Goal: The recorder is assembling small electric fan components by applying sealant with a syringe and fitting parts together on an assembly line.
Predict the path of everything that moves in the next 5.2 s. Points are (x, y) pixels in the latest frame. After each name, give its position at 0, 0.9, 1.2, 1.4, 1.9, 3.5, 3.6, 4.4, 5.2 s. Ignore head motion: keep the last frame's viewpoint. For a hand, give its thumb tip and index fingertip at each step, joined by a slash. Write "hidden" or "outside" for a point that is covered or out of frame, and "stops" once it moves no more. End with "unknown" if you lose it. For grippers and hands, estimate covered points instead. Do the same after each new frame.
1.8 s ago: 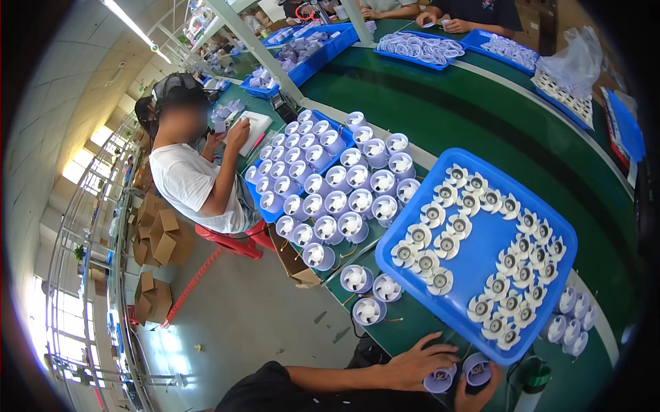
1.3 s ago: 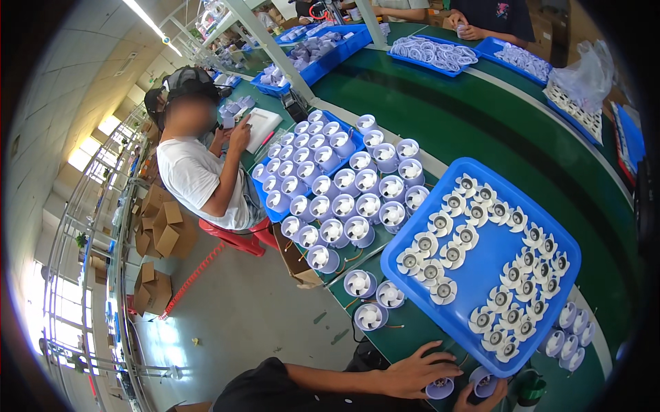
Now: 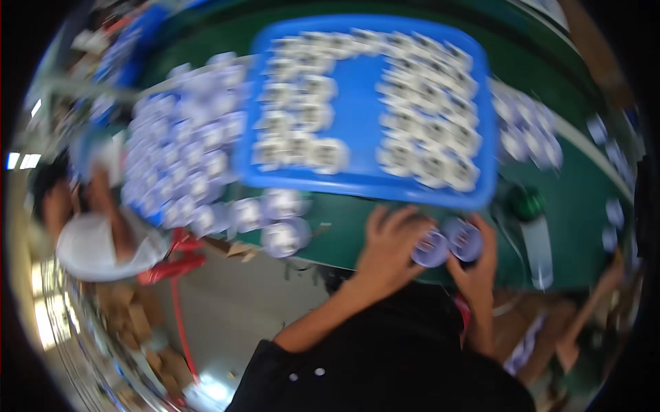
lavender fan housing with motor: (430, 248) (440, 248) (438, 249) (439, 253) (447, 252) (441, 248) stops
large sealant syringe with green cap: (534, 235) (532, 222) (532, 219) (530, 223) (555, 230) (518, 263) (519, 262) (567, 278) (549, 269)
left hand: (422, 261)/(427, 223) (440, 268)/(442, 225) (437, 269)/(438, 223) (439, 271)/(441, 225) (445, 270)/(445, 222) (434, 265)/(440, 222) (434, 265)/(440, 222) (431, 264)/(447, 223) (433, 260)/(459, 246)

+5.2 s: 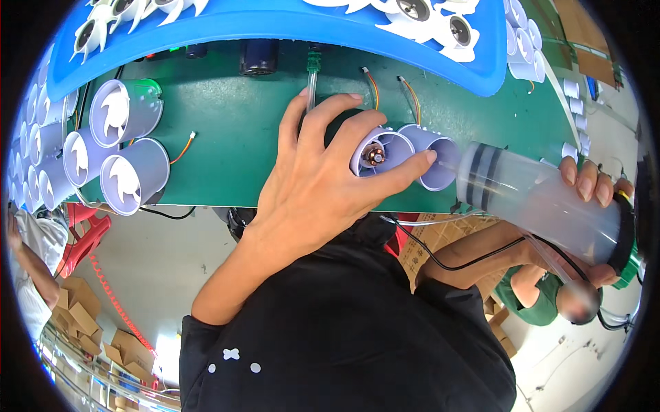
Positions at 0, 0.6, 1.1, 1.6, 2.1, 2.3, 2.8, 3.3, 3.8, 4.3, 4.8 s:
lavender fan housing with motor: (381, 157) (381, 156) (379, 156) (372, 163) (359, 162) (365, 151) (368, 154) (353, 163) (346, 173) (335, 158) (243, 150)
large sealant syringe with green cap: (544, 206) (545, 206) (550, 215) (531, 172) (544, 187) (554, 198) stops
white fan impeller: outside outside outside outside outside outside outside (358, 177) (364, 191) (353, 176) (241, 152)
left hand: (374, 178)/(421, 159) (372, 176)/(422, 158) (371, 177)/(424, 157) (369, 185)/(374, 119) (376, 189)/(370, 122) (378, 179)/(370, 113) (383, 184)/(362, 113) (357, 188)/(340, 108) (349, 193)/(358, 126) (351, 187)/(342, 110) (268, 163)/(228, 108)
right hand: (588, 319)/(626, 187) (594, 304)/(621, 187) (597, 310)/(617, 202) (513, 143)/(531, 131) (439, 76)/(423, 40) (372, 21)/outside (382, 13)/outside (385, 157)/(385, 134) (391, 163)/(396, 151) (388, 174)/(387, 155) (451, 71)/(467, 107)

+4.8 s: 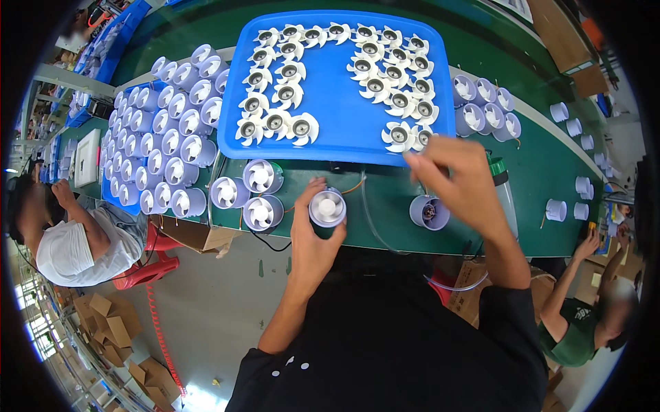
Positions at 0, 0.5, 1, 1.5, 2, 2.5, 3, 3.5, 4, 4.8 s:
lavender fan housing with motor: (429, 212) (429, 212) (408, 212) (404, 209) (403, 212) (404, 212) (404, 213) (406, 213) (420, 208) (99, 181)
white fan impeller: (375, 88) (369, 89) (409, 169) (407, 208) (406, 211) (404, 208) (404, 209) (405, 209) (420, 208) (98, 180)
left hand: (340, 217)/(321, 185) (428, 237)/(418, 188) (412, 228)/(403, 188) (404, 224)/(403, 186) (403, 225)/(402, 189) (404, 227)/(402, 187) (405, 227)/(402, 189) (405, 228)/(406, 192) (422, 229)/(421, 208) (106, 177)/(91, 182)
right hand: (406, 163)/(424, 175) (373, 108)/(370, 102) (427, 187)/(431, 174) (416, 203)/(417, 200) (413, 208)/(415, 203) (414, 215)/(412, 207) (411, 211)/(413, 201) (411, 212)/(420, 212) (454, 188)/(456, 205) (441, 179)/(443, 195)

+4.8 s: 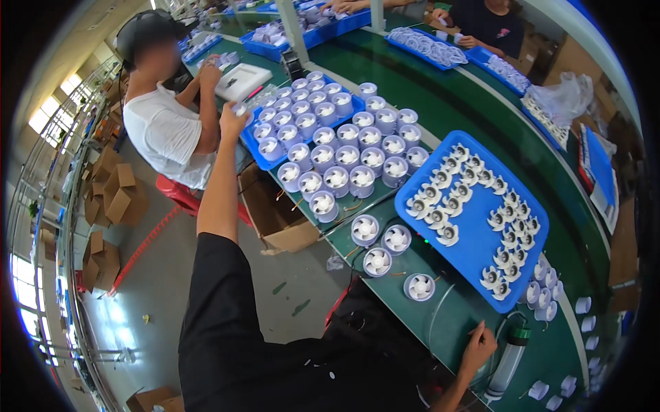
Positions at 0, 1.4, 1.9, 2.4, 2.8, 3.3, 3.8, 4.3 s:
lavender fan housing with motor: (419, 286) (406, 277) (229, 110) hidden hidden hidden hidden hidden
white fan impeller: (420, 286) (405, 275) (229, 109) hidden hidden hidden hidden hidden
lavender fan housing with motor: (538, 390) (538, 390) (538, 390) (538, 390) (538, 390) (525, 385) (492, 364) (459, 330)
lavender fan housing with motor: hidden hidden (557, 394) (557, 394) (557, 394) (541, 389) (514, 351) (484, 325)
left hand: (248, 113)/(232, 102) (406, 293)/(403, 259) (239, 112)/(224, 105) (282, 112)/(282, 100) (411, 300)/(413, 297) (418, 316)/(426, 315) (445, 348)/(460, 327) (446, 342)/(469, 313)
right hand: (482, 322)/(474, 335) (481, 323)/(472, 334) (477, 325)/(469, 336) (469, 331)/(466, 340) (527, 369)/(530, 370) (533, 391)/(542, 392) (509, 370)/(513, 364) (467, 343)/(476, 335)

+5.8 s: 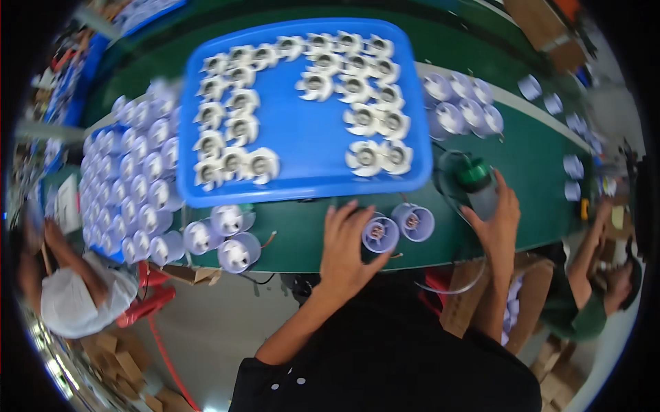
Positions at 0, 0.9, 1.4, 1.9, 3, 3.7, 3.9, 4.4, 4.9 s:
large sealant syringe with green cap: (482, 193) (480, 233) (463, 225) (471, 226) (493, 229) (506, 227) (504, 224) (508, 226) (565, 252)
left hand: (387, 249)/(373, 210) (395, 254)/(385, 212) (396, 252)/(387, 213) (398, 253)/(386, 213) (394, 253)/(386, 213) (392, 245)/(412, 223) (393, 245)/(413, 223) (392, 246)/(412, 224) (388, 254)/(373, 211)
right hand: (472, 212)/(496, 179) (571, 285)/(528, 127) (552, 287)/(513, 153) (564, 289)/(522, 160) (574, 298)/(555, 168) (578, 284)/(563, 184) (577, 280)/(560, 182) (577, 282)/(554, 172) (606, 315)/(609, 244)

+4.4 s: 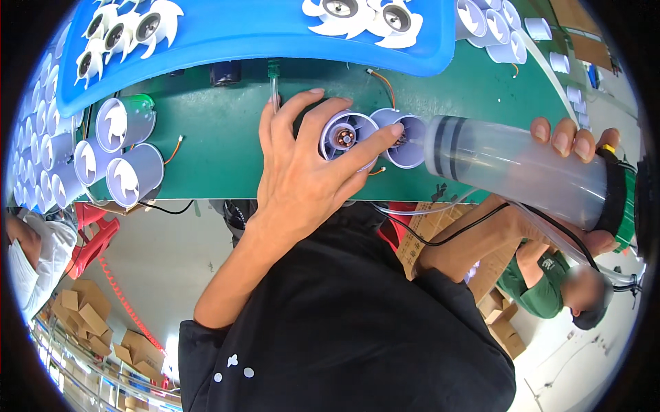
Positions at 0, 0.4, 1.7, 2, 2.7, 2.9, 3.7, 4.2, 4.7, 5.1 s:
large sealant syringe with green cap: (528, 172) (566, 226) (522, 174) stops
white fan impeller: hidden hidden outside outside (313, 170) (309, 164) hidden hidden hidden hidden
lavender fan housing with motor: (349, 142) (349, 141) (301, 168) (277, 152) (310, 162) (309, 166) hidden hidden hidden hidden
left hand: (353, 162)/(389, 133) (346, 173)/(329, 99) (320, 191)/(284, 138) (301, 188)/(252, 111) (318, 180)/(298, 115) (322, 190)/(298, 126) unknown
right hand: (595, 280)/(605, 134) (595, 320)/(616, 244) outside (311, 32)/(296, 4) (337, 186)/(338, 171) (368, 189)/(386, 184) (507, 141)/(482, 170) (503, 130)/(475, 161) outside outside

